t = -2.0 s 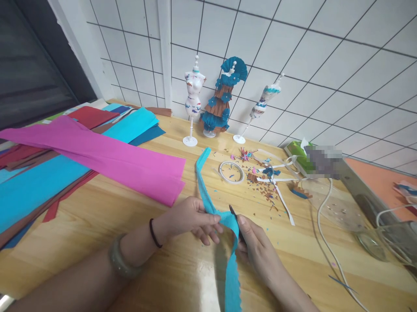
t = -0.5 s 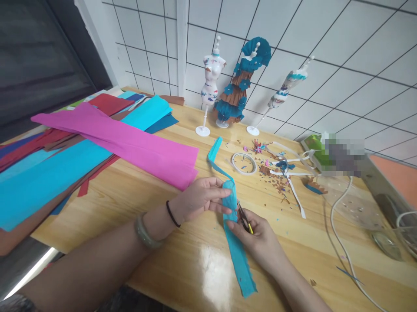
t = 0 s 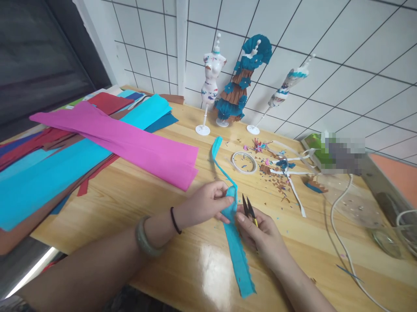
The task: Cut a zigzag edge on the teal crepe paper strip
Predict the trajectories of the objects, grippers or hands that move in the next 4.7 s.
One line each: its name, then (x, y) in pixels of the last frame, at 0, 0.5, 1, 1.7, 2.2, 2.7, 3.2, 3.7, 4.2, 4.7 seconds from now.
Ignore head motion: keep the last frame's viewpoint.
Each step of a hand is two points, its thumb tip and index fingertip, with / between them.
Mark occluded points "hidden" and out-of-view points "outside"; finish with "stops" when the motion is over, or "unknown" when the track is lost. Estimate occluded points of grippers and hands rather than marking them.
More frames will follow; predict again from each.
teal crepe paper strip: (230, 213) (233, 230) (233, 239) (234, 232) (228, 216) stops
black and yellow thread snips: (251, 215) (259, 209) (267, 204) (283, 198) (261, 207) (259, 205) (258, 207) (247, 219) (246, 222) (242, 217)
left hand: (242, 200)/(234, 200) (243, 223)/(238, 224) (245, 232)/(236, 237) (247, 222)/(237, 224) (235, 193)/(229, 196) (235, 199)/(228, 197) (236, 200)/(230, 199) (237, 196)/(232, 194) (238, 205)/(232, 196) (237, 199)/(232, 190)

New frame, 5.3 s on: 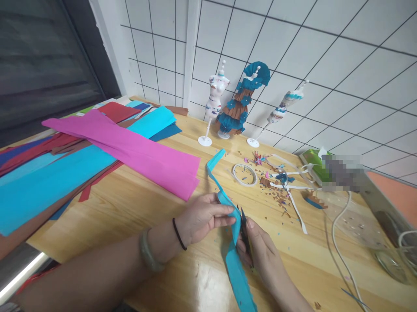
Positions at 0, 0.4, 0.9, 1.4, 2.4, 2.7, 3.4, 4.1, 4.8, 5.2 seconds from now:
teal crepe paper strip: (237, 225) (237, 226) (236, 227) (237, 226) (227, 223) (228, 227) (226, 231) (226, 230) (229, 228) (232, 227)
black and yellow thread snips: (245, 230) (245, 227) (243, 227) (243, 225) (242, 238) (238, 239) (234, 241) (234, 241) (238, 234) (242, 229)
left hand: (237, 210)/(234, 202) (237, 211)/(236, 202) (235, 211)/(235, 203) (235, 210)/(236, 202) (239, 208)/(231, 213) (244, 216)/(235, 221) (243, 223)/(233, 227) (243, 223)/(233, 227) (242, 213)/(234, 223) (242, 212)/(237, 222)
right hand: (245, 220)/(242, 243) (245, 218)/(244, 241) (244, 219)/(244, 242) (245, 217)/(243, 239) (241, 227)/(231, 242) (238, 233)/(232, 253) (235, 238)/(233, 258) (235, 238)/(232, 257) (240, 232)/(237, 252) (244, 227)/(243, 249)

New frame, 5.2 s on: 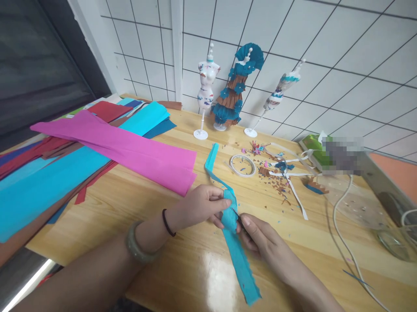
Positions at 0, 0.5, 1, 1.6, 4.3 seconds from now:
teal crepe paper strip: (229, 218) (232, 219) (239, 219) (235, 220) (233, 222)
left hand: (239, 203)/(234, 213) (241, 212)/(234, 211) (243, 213)/(237, 209) (239, 210)/(234, 199) (237, 220)/(239, 212)
right hand: (242, 218)/(242, 239) (242, 214)/(249, 239) (246, 213)/(248, 236) (243, 215)/(248, 239) (242, 219)/(250, 245)

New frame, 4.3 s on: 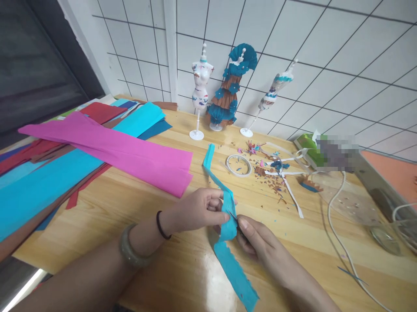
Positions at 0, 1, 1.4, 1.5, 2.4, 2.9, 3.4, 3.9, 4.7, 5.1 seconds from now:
teal crepe paper strip: (229, 224) (232, 221) (238, 220) (239, 220) (240, 220) (239, 221) (229, 219) (222, 218) (221, 218) (221, 222)
black and yellow thread snips: (238, 223) (241, 219) (242, 215) (242, 214) (243, 215) (251, 216) (245, 226) (240, 227) stops
left hand: (233, 221)/(235, 213) (238, 210)/(234, 211) (240, 214)/(235, 221) (241, 215)/(235, 223) (241, 216)/(238, 221) (239, 214)/(235, 222) (227, 196)/(231, 200) (205, 177)/(209, 169) (221, 185)/(217, 188) (218, 184)/(211, 186)
right hand: (238, 220)/(246, 246) (242, 214)/(248, 240) (243, 212)/(242, 234) (244, 211)/(242, 233) (245, 211)/(243, 231) (248, 210)/(241, 223) (226, 228)/(231, 234) (222, 230)/(236, 243) (222, 226)/(235, 241) (220, 229)/(230, 241)

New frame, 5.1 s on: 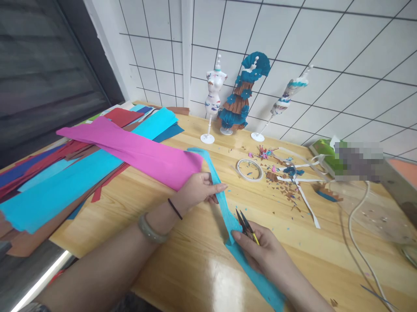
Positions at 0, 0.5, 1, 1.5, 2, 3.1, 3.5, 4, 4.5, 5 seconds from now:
black and yellow thread snips: (248, 229) (257, 222) (256, 221) (258, 221) (255, 222) (261, 220) (260, 220) (260, 224) (251, 229) (247, 226)
left hand: (229, 186)/(222, 188) (235, 191)/(233, 195) (243, 210)/(243, 206) (243, 212)/(246, 210) (244, 208)/(242, 199) (245, 210)/(243, 202) (243, 213)/(240, 214) (239, 210)/(238, 202) (240, 216)/(244, 198) (241, 217)/(243, 196)
right hand: (231, 231)/(240, 244) (242, 219)/(233, 216) (236, 217)/(240, 225) (239, 218)/(244, 226) (237, 220)/(238, 225) (239, 217)/(243, 223) (239, 216)/(243, 226) (258, 211)/(243, 219) (250, 220)/(241, 233) (247, 218)/(254, 243)

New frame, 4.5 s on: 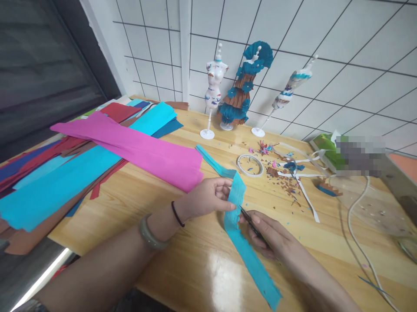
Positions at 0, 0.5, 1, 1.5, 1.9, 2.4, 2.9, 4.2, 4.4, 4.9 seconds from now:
teal crepe paper strip: (232, 218) (234, 219) (234, 218) (234, 219) (234, 218) (239, 218) (245, 218) (250, 214) (246, 212) (236, 215)
black and yellow thread snips: (252, 224) (248, 221) (248, 221) (248, 222) (248, 222) (249, 219) (252, 217) (259, 209) (268, 212) (254, 219)
left hand: (242, 212)/(245, 193) (242, 213)/(244, 192) (242, 210)/(244, 192) (240, 211)/(244, 200) (241, 204)/(242, 198) (241, 205)/(241, 199) (242, 209)/(241, 199) (244, 211)/(242, 199) (245, 206)/(242, 200) (243, 194)/(240, 201)
right hand: (251, 215)/(242, 229) (248, 214)/(255, 238) (248, 213)/(256, 238) (248, 214)/(255, 239) (247, 216)/(250, 237) (249, 213)/(251, 235) (251, 211)/(253, 232) (262, 204)/(259, 223) (253, 210)/(251, 220) (239, 220)/(239, 225)

